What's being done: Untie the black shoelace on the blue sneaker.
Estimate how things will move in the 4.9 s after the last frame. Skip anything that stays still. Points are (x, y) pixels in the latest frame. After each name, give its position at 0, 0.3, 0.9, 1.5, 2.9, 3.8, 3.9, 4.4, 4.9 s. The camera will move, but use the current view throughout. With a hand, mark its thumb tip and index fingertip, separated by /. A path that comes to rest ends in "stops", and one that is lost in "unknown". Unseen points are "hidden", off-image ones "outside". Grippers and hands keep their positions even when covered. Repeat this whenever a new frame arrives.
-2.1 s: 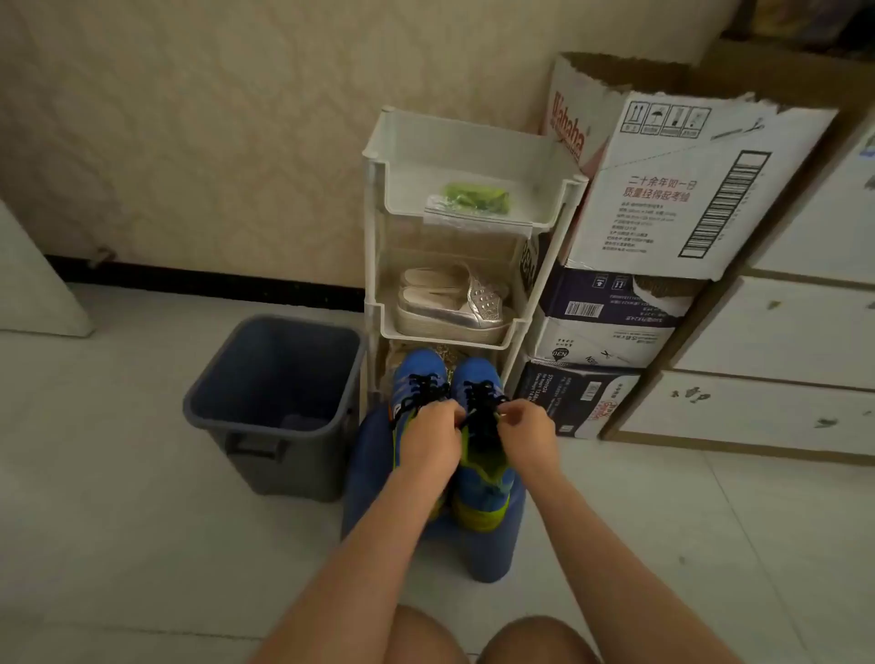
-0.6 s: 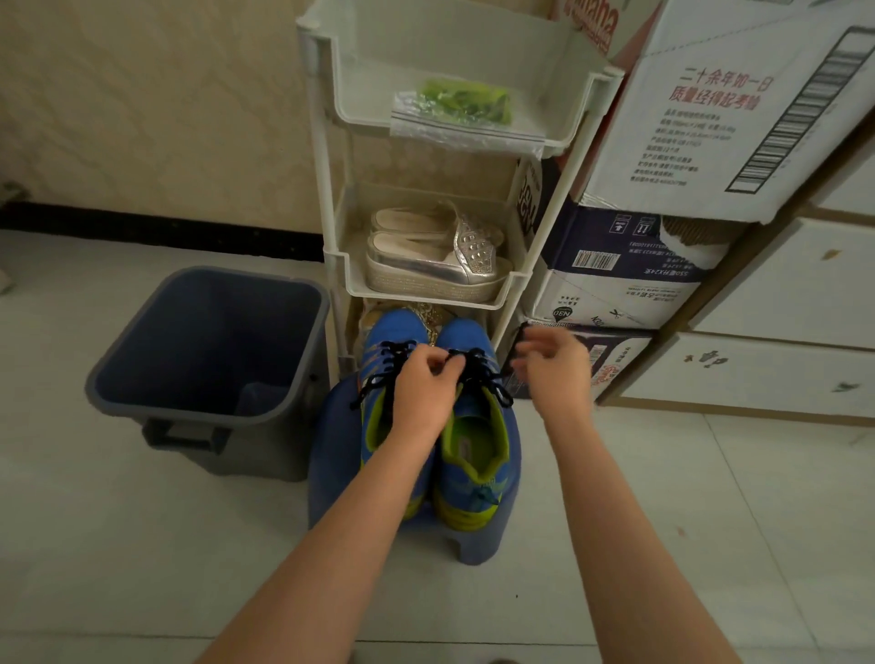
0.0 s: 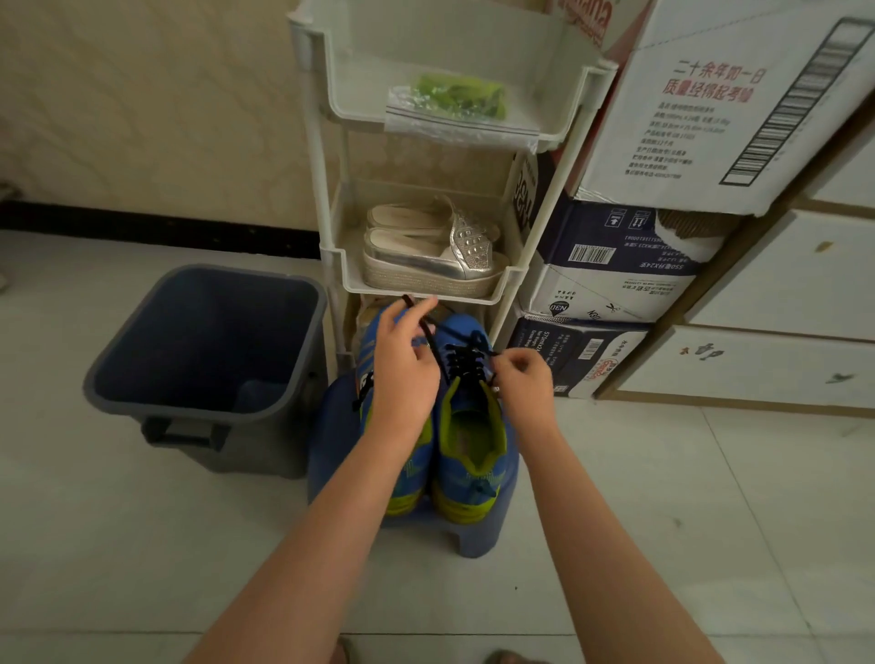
left hand: (418, 345)/(437, 293) (432, 361)/(434, 328) (454, 381)/(447, 355) (453, 378)/(445, 369) (453, 378)/(444, 371) (464, 359)/(470, 355) (447, 351)/(455, 350) (476, 372)/(461, 375) (484, 366)/(468, 353)
right hand: (492, 361)/(490, 360) (512, 362)/(528, 368) (471, 376)/(469, 362) (499, 368)/(501, 358) (458, 386)/(460, 379) (479, 367)/(487, 359) (479, 376)/(496, 356) (484, 398)/(498, 376) (480, 397)/(493, 388)

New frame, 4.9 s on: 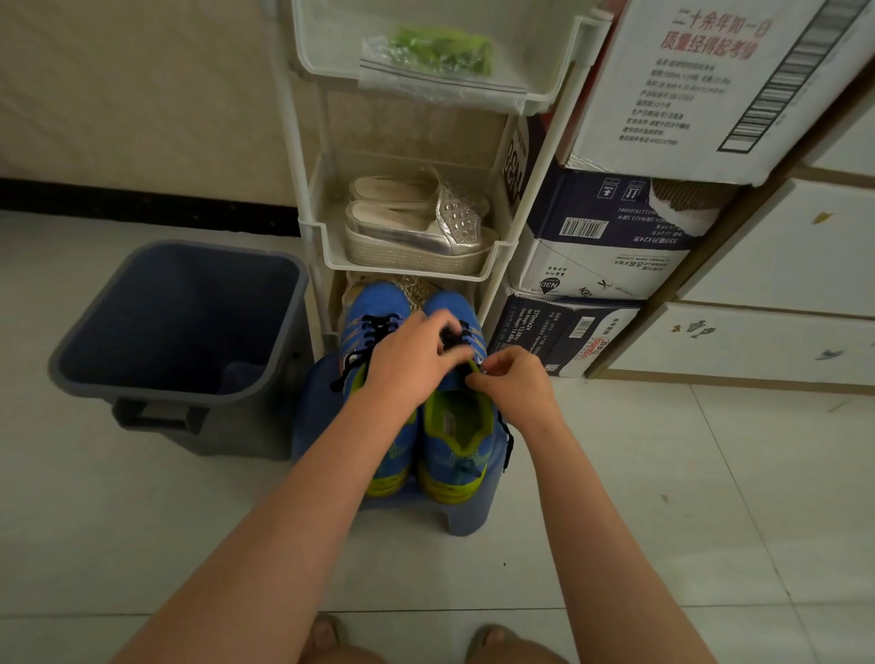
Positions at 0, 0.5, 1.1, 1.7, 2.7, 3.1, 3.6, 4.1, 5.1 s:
left hand: (470, 344)/(455, 330) (378, 284)/(367, 272) (444, 348)/(434, 330) (438, 346)/(428, 328) (437, 344)/(425, 359) (435, 343)/(425, 359) (432, 343)/(423, 354) (435, 344)/(426, 341) (464, 333)/(455, 335)
right hand: (467, 376)/(481, 366) (464, 368)/(477, 363) (464, 356)/(453, 343) (471, 338)/(470, 337) (509, 322)/(502, 325) (448, 349)/(453, 341) (463, 337)/(452, 320) (565, 297)/(567, 299) (476, 361)/(480, 370)

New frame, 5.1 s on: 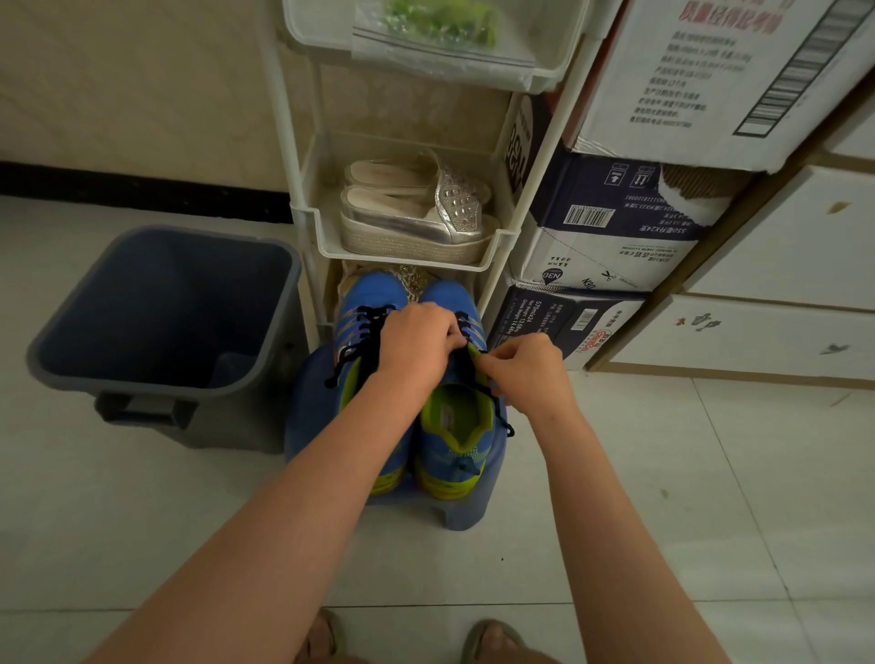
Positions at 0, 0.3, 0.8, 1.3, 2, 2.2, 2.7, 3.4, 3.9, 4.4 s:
black shoelace: (465, 331) (452, 330) (461, 332) (447, 329) (443, 327) (444, 330) (458, 327) stops
left hand: (464, 325)/(454, 327) (399, 276)/(413, 281) (451, 315)/(451, 320) (382, 270)/(389, 251) (432, 335)/(425, 344) (428, 330)/(424, 342) (422, 332)/(419, 350) (421, 334)/(419, 353) (425, 334)/(423, 356) (427, 338)/(418, 366)
right hand: (476, 355)/(480, 364) (477, 354)/(480, 369) (481, 357)/(483, 372) (475, 357)/(480, 369) (457, 341)/(442, 333) (447, 336)/(442, 327) (485, 322)/(481, 317) (507, 298)/(496, 288) (475, 311)/(478, 318) (480, 310)/(479, 294)

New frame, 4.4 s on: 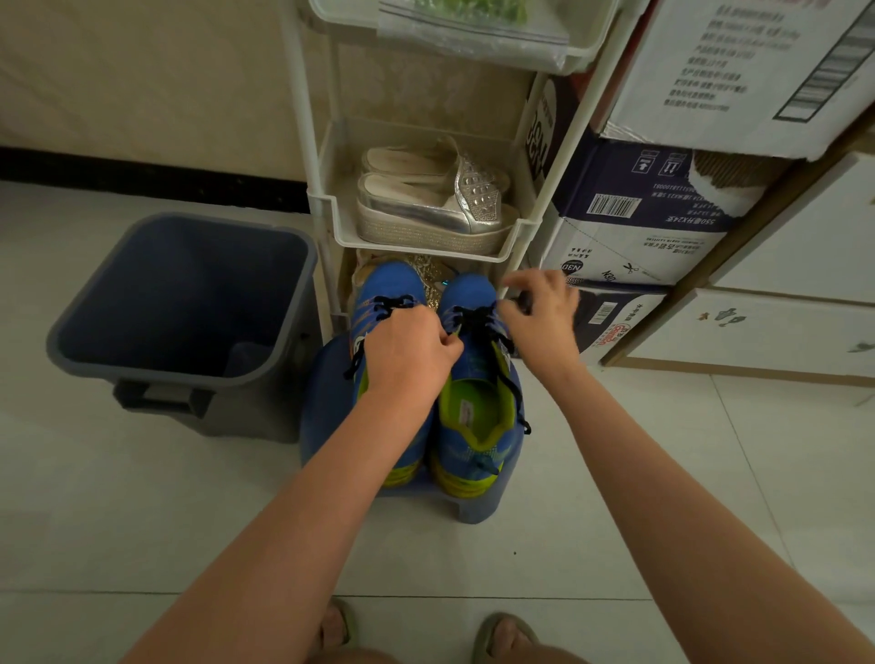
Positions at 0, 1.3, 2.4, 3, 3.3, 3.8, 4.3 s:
black shoelace: (477, 322) (489, 331) (470, 319) (473, 317) (471, 310) (455, 313) (492, 326)
left hand: (446, 330)/(437, 358) (474, 321)/(473, 315) (439, 281)/(451, 287) (437, 286)/(463, 283) (475, 296)/(472, 282) (404, 271)/(428, 264) (513, 327)/(491, 330)
right hand: (500, 301)/(499, 285) (491, 339)/(504, 354) (500, 321)/(507, 341) (494, 337)/(499, 348) (497, 338)/(497, 337) (501, 335)/(500, 338) (511, 336)/(506, 339)

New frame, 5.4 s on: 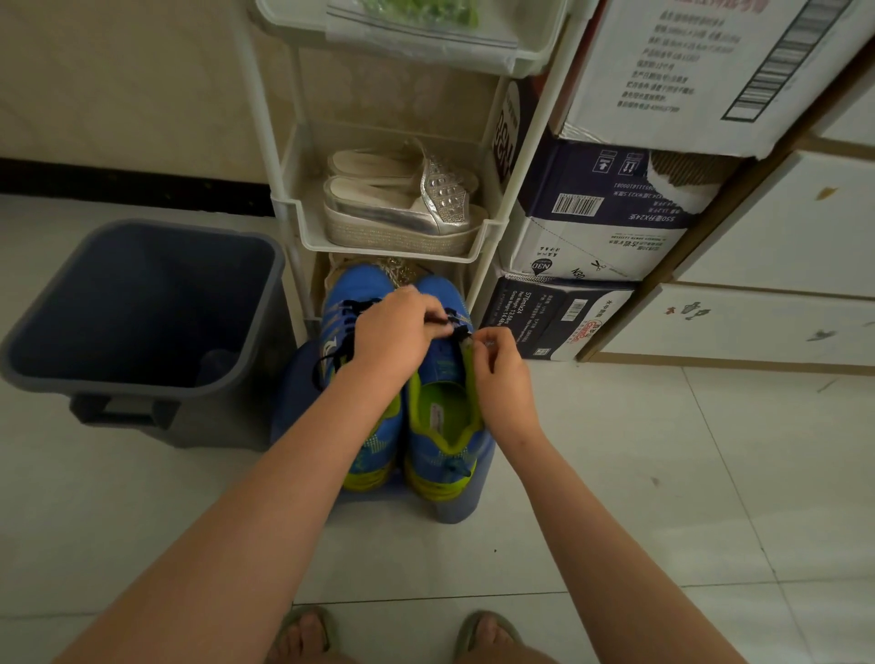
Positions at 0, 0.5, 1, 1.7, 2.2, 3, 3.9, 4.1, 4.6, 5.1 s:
black shoelace: (450, 323) (433, 318) (434, 325) (447, 319) (426, 322) (423, 321) (426, 325) (447, 321) (433, 328) (448, 326)
left hand: (450, 320)/(444, 318) (401, 316)/(406, 260) (438, 326)/(417, 321) (424, 324)/(415, 330) (419, 329)/(403, 342) (423, 329)/(410, 338) (420, 329)/(409, 345) (420, 329)/(409, 350) (418, 329)/(407, 350) (428, 328)/(424, 304)
right hand: (481, 338)/(473, 338) (464, 329)/(452, 305) (438, 322)/(438, 312) (473, 313)/(468, 309) (441, 320)/(438, 314) (434, 325)/(434, 313) (431, 325)/(433, 320) (490, 283)/(490, 281) (435, 332)/(439, 319) (474, 309)/(482, 318)

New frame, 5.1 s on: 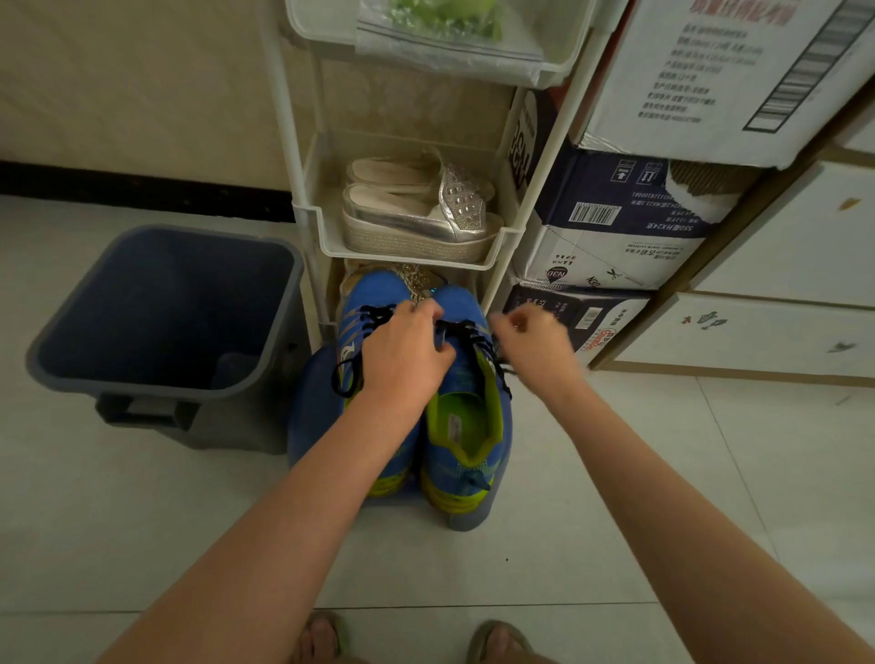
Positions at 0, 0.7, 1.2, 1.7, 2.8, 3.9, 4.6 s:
black shoelace: (465, 333) (458, 320) (451, 313) (469, 334) (450, 320) (462, 323) (473, 323)
left hand: (446, 335)/(442, 311) (424, 286)/(439, 294) (412, 252)/(428, 259) (465, 340)/(453, 332) (421, 280)/(404, 263) (432, 340)/(418, 358) (430, 339)/(416, 359)
right hand: (492, 317)/(499, 325) (493, 352)/(493, 357) (492, 352)/(494, 358) (490, 350)/(493, 357) (486, 355)/(491, 346) (501, 316)/(495, 312) (546, 276)/(544, 271)

